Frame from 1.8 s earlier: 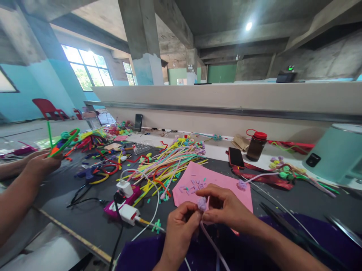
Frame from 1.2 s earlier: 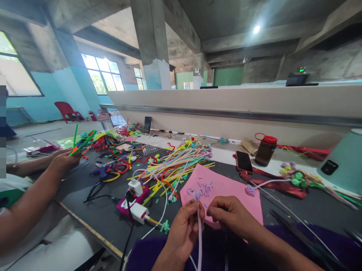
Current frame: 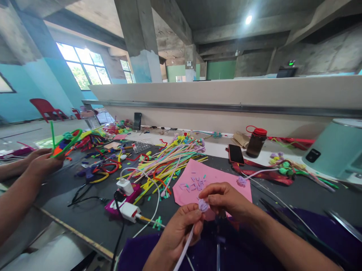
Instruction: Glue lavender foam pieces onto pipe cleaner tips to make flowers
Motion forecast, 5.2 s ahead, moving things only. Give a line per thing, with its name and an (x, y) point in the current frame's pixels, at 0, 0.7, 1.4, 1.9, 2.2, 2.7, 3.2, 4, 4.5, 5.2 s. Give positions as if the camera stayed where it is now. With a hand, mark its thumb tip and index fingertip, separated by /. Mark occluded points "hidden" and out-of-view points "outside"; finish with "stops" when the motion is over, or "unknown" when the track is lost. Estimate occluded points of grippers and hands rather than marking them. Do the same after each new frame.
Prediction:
lavender pipe cleaner flower: (203, 207) (203, 209) (194, 197) (189, 198) (195, 195) (195, 198) (193, 200) (204, 207) (207, 209) (195, 199)
left hand: (202, 211)/(203, 218) (203, 213)/(206, 220) (193, 201)/(198, 206) (189, 195)/(193, 197) (196, 201)/(199, 199) (198, 203)/(199, 203) (196, 203)/(196, 209) (205, 214)/(205, 216) (208, 217)/(204, 221) (197, 204)/(198, 209)
right hand: (206, 200)/(200, 198) (204, 202)/(199, 206) (205, 189)/(199, 200) (197, 209)/(202, 216) (195, 209)/(197, 216) (198, 211)/(201, 219) (205, 200)/(205, 202) (205, 216)/(199, 204) (206, 220)/(201, 209) (207, 197)/(204, 196)

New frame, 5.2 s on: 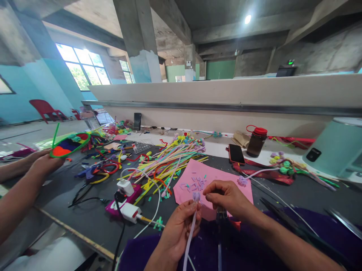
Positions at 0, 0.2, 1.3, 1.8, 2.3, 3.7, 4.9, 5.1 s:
lavender pipe cleaner flower: (196, 199) (198, 199) hidden (199, 200) (193, 198) (194, 199) (203, 215) (203, 216)
scissors with yellow and red handles: (348, 226) (348, 226) outside (345, 232) (277, 193) (213, 206) stops
right hand: (208, 197)/(205, 196) (210, 192)/(205, 190) outside unknown

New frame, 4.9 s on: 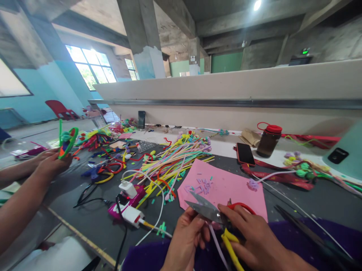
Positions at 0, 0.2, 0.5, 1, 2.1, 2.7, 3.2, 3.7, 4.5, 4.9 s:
lavender pipe cleaner flower: (210, 227) (211, 228) (210, 228) (196, 208) (200, 211) (197, 214) (206, 215) (225, 202) (221, 214) (223, 215)
scissors with yellow and red handles: (222, 220) (222, 219) (223, 219) (228, 215) (227, 225) (228, 225) (228, 219) (247, 205) (235, 208) (233, 212)
left hand: (207, 213)/(209, 213) (206, 212)/(207, 214) (205, 212)/(207, 213) (203, 210)/(206, 215) (208, 217)/(210, 223) (207, 218)/(209, 220) (214, 222)/(215, 219) (236, 214)/(237, 212) (213, 198)/(217, 201) (214, 202)/(218, 206)
right hand: (238, 242)/(220, 208) (238, 239)/(220, 208) (238, 240)/(221, 208) (233, 237)/(223, 209) (232, 246)/(221, 213) (234, 245)/(221, 215) (226, 248)/(218, 210) (236, 231)/(232, 201) (244, 233)/(232, 198) (243, 228)/(231, 199)

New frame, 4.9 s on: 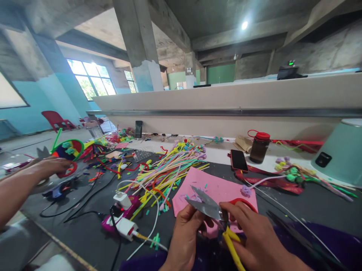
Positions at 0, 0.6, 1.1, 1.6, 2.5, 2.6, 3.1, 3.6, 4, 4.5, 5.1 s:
lavender pipe cleaner flower: (213, 222) (213, 224) (211, 224) (210, 225) (194, 203) (193, 203) (192, 203) (210, 224) (212, 224) (194, 203) (192, 202)
scissors with yellow and red handles: (223, 218) (222, 220) (222, 222) (222, 222) (228, 219) (231, 216) (222, 221) (222, 221) (223, 222) (227, 217) (223, 222)
left hand: (205, 209)/(209, 213) (204, 210)/(207, 222) (203, 210)/(207, 219) (203, 210)/(207, 218) (201, 209)/(205, 211) (199, 207)/(204, 209) (197, 208)/(202, 210) (201, 210)/(206, 218) (204, 211)/(210, 213) (200, 210)/(206, 213) (197, 209)/(199, 210)
right hand: (234, 235)/(221, 206) (232, 238)/(219, 208) (231, 240)/(218, 211) (230, 242)/(217, 212) (230, 235)/(220, 209) (230, 234)/(220, 209) (229, 242)/(219, 212) (233, 239)/(220, 211) (234, 239)/(220, 210) (229, 233)/(221, 208) (229, 237)/(220, 211)

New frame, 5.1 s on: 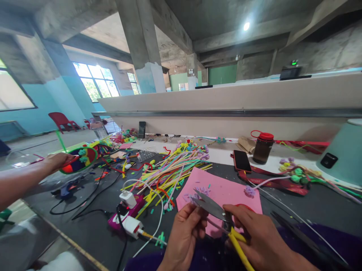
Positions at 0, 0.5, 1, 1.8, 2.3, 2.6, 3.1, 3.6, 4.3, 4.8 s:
lavender pipe cleaner flower: (197, 201) (191, 199) (195, 202) (195, 207) (197, 207) (197, 203) (198, 204) (212, 217) (200, 209) (197, 208)
scissors with yellow and red handles: (228, 221) (229, 219) (226, 220) (226, 222) (226, 222) (230, 217) (229, 218) (237, 217) (228, 221) (227, 226)
left hand: (202, 208)/(204, 209) (198, 206)/(196, 204) (201, 209)/(200, 208) (204, 210)/(206, 211) (203, 210)/(205, 212) (202, 209)/(204, 212) (203, 211)/(207, 214) (212, 221)/(217, 226) (206, 214)/(210, 221) (203, 215)/(207, 225)
right hand: (234, 236)/(225, 210) (234, 237)/(225, 209) (237, 237)/(226, 210) (235, 238)/(224, 210) (238, 236)/(224, 210) (233, 234)/(225, 210) (232, 239)/(224, 213) (230, 233)/(224, 210) (232, 250)/(222, 218) (233, 248)/(225, 215)

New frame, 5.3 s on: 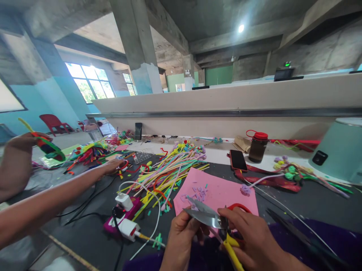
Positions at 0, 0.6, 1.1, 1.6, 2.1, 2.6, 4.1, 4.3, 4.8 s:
lavender pipe cleaner flower: (194, 208) (196, 213) (196, 208) (190, 204) (188, 206) (189, 209) (191, 217) stops
left hand: (201, 214)/(206, 223) (201, 214)/(205, 220) (201, 214)/(202, 218) (194, 210)/(197, 217) (194, 209)/(195, 208) (196, 212)/(199, 214) (200, 219)/(203, 220) stops
right hand: (231, 243)/(222, 214) (231, 242)/(221, 214) (229, 239)/(220, 212) (226, 238)/(218, 216) (228, 245)/(218, 214) (226, 247)/(217, 217) (228, 251)/(217, 219) stops

